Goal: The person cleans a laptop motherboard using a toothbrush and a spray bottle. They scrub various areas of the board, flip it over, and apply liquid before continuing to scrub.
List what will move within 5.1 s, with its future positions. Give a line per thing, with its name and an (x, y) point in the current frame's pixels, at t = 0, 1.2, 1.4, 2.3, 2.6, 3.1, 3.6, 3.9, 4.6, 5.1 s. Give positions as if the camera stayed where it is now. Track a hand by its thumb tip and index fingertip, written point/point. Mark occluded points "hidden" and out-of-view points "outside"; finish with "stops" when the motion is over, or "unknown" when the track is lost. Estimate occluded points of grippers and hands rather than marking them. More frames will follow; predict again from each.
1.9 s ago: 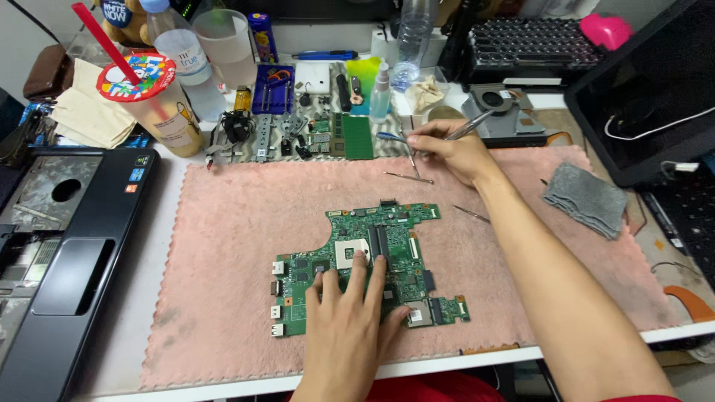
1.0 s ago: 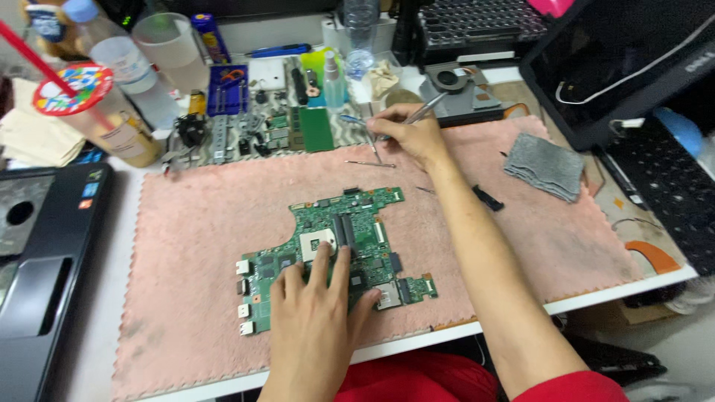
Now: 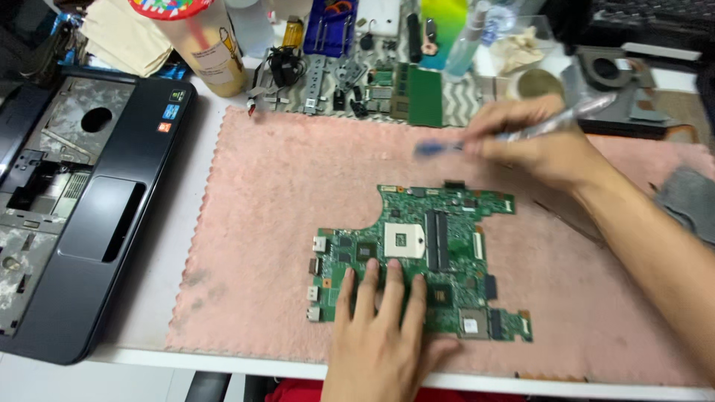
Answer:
blue and gray toothbrush: (514, 135) (425, 166) (435, 182) (438, 134) (433, 121) (406, 132) (460, 150) (504, 151) (606, 182) (593, 207)
left hand: (463, 348)/(418, 282) (462, 354)/(414, 287) (461, 354)/(415, 286) (411, 301)/(421, 284) (414, 301)/(421, 284) (468, 353)/(419, 287) (464, 354)/(419, 286) (421, 320)/(416, 289) (368, 280)/(363, 254) (302, 240)/(293, 238)
right hand: (473, 158)/(467, 143) (397, 198)/(397, 200) (406, 207)/(406, 209) (420, 168)/(420, 170) (411, 166)/(408, 166) (398, 170)/(397, 162) (448, 173)/(447, 169) (481, 167)/(483, 164) (604, 170)/(628, 190) (633, 192)/(629, 229)

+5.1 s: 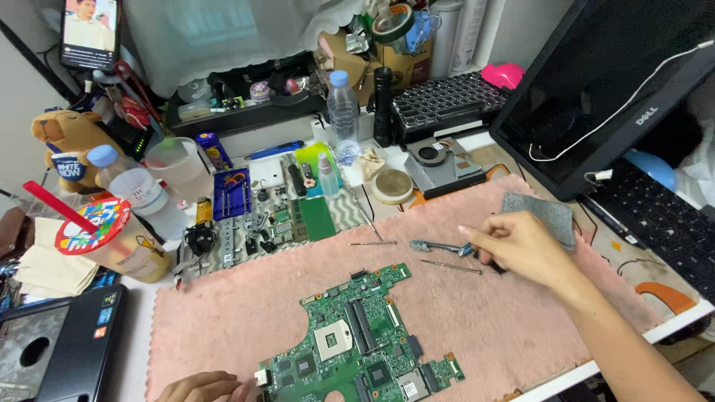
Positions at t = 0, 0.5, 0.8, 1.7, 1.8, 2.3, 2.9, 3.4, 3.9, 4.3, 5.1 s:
small clear spray bottle: (327, 176) (327, 176) (324, 175) (362, 347) (364, 359) (406, 378) (402, 330) (378, 286) (439, 256) (456, 284) (518, 358)
left hand: (247, 384)/(237, 387) (253, 358)/(251, 363) (236, 377)/(234, 368) (167, 370)/(169, 371) (168, 370)/(170, 372) (169, 370)/(171, 373) (173, 366)/(177, 370) (173, 368)/(177, 372) (177, 366)/(180, 369) (181, 367)/(182, 365) (154, 382)/(155, 380)
right hand: (460, 236)/(475, 260) (332, 201)/(355, 151) (309, 190)/(310, 148) (316, 356)/(299, 353) (318, 371)/(299, 367) (371, 386)/(346, 382) (368, 340)/(354, 334) (349, 300)/(337, 292) (417, 262)/(406, 255) (435, 293)/(420, 279) (492, 367)/(478, 352)

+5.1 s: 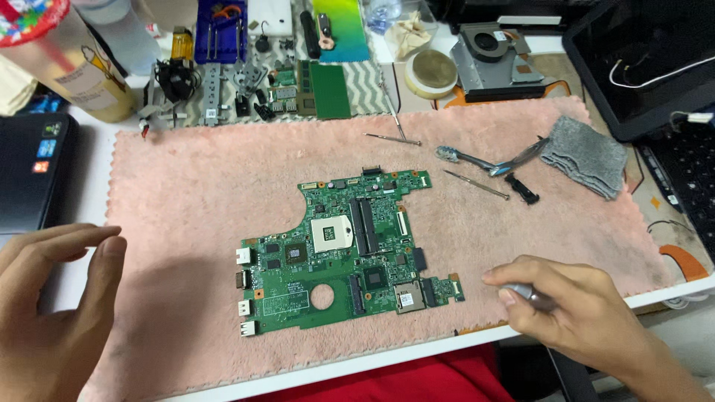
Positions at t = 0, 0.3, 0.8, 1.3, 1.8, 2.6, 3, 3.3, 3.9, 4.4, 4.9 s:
blue and gray toothbrush: (495, 170) (495, 170) (495, 170) (495, 170) (510, 161) (511, 103) (502, 105) (502, 105) (502, 105) (502, 105) (477, 112)
green laptop motherboard: (345, 252) (345, 252) (345, 252) (345, 252) (345, 252) (349, 252) (351, 256) (382, 271) (382, 252) (372, 232) (354, 242)
small clear spray bottle: (530, 296) (520, 222) (349, 109) (325, 107) (325, 107) (325, 107) (325, 107) (325, 107) (325, 107) (368, 54) (360, 61)
thin metal precision screwdriver: (477, 184) (477, 184) (477, 184) (477, 184) (477, 184) (477, 184) (469, 181) (466, 184) (466, 167) (467, 154) (467, 154)
left hand: (111, 242)/(111, 240) (125, 262)/(115, 245) (196, 318)/(199, 274) (187, 337)/(171, 275) (313, 226)/(315, 200) (372, 163)/(336, 189) (377, 153)/(355, 179) (314, 193)/(332, 207) (287, 223)/(327, 213) (273, 209)/(298, 190) (294, 236)/(301, 202)
right hand: (506, 301)/(493, 283) (514, 237)/(509, 192) (352, 112)/(349, 84) (393, 93)/(391, 67) (499, 177)/(492, 164) (498, 136)/(499, 132) (477, 200)/(477, 188) (482, 192)/(469, 174) (357, 134)/(359, 63) (359, 70)/(370, 54) (483, 128)/(483, 107)

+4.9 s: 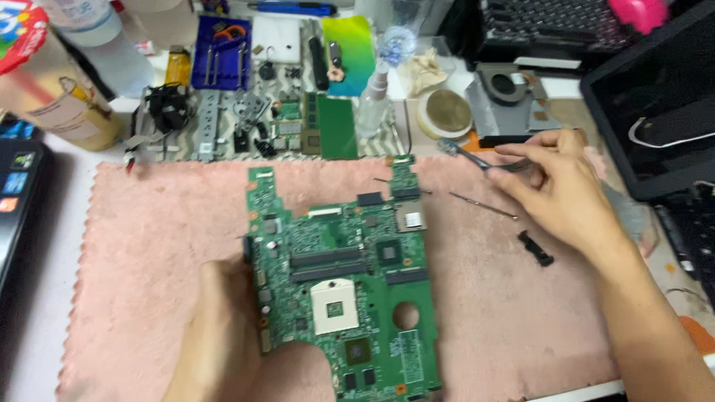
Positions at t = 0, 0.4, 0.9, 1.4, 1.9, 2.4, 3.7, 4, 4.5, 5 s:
blue and gray toothbrush: (495, 169) (511, 164) (422, 278) (460, 266) (467, 209) (468, 222) (474, 211) (479, 203) stops
green laptop motherboard: (352, 295) (369, 307) (363, 315) stops
left hand: (286, 300)/(297, 254) (266, 266)/(303, 245) (325, 325)/(310, 259) (391, 287)/(407, 267) (372, 263)/(356, 238) (351, 294)/(355, 256) (383, 326)/(356, 234) (385, 324)/(356, 235) (345, 270)/(355, 241) (379, 310)/(353, 239)
right hand: (497, 179)/(498, 155) (516, 175)/(519, 160) (442, 298)/(419, 275) (442, 311)/(436, 269) (422, 214)/(419, 199) (429, 223)/(421, 205) (429, 225)/(423, 211) (435, 224)/(427, 213) stops

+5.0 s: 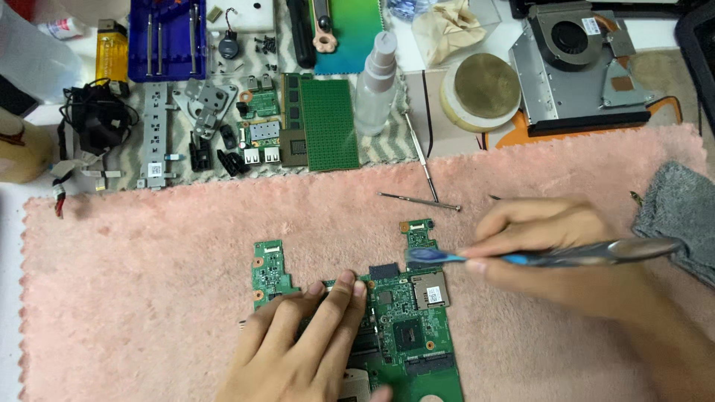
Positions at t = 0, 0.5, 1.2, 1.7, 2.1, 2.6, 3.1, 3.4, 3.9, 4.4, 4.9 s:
blue and gray toothbrush: (538, 259) (530, 265) (534, 278) (555, 274) (556, 274) (548, 284) (567, 336) (564, 338) (537, 358) (499, 388) (494, 377)
left hand: (396, 390)/(359, 289) (377, 364)/(362, 291) (374, 364)/(364, 292) (374, 365)/(364, 291) (376, 366)/(364, 293) (376, 368)/(362, 294) (378, 373)/(363, 301) (376, 373)/(363, 300) (368, 375)/(355, 295) stops
right hand: (469, 271)/(459, 259) (463, 265)/(454, 251) (470, 281)/(453, 263) (494, 281)/(481, 273) (494, 283)/(469, 265) (482, 291)/(466, 272) (489, 326)/(472, 312) (479, 332)/(468, 322) (464, 333)/(445, 322) (436, 352)/(424, 340) (436, 341)/(427, 329)

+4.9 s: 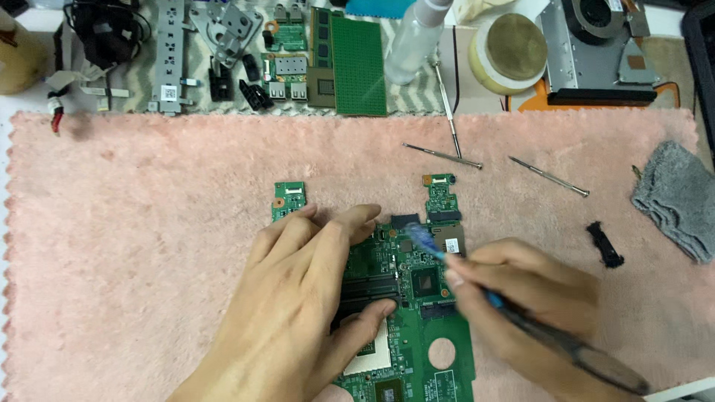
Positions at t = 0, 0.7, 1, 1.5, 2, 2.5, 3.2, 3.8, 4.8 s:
blue and gray toothbrush: (514, 313) (530, 311) (518, 309) (515, 304) (506, 331) (521, 333) (533, 339) (574, 349) (539, 353)
right hand: (456, 282)/(448, 270) (458, 279)/(451, 266) (451, 273)/(442, 262) (447, 281)/(432, 267) (441, 295)/(437, 291) (464, 298)/(458, 294) (468, 302)/(461, 299) (498, 317)/(493, 314) (467, 320)/(470, 321)

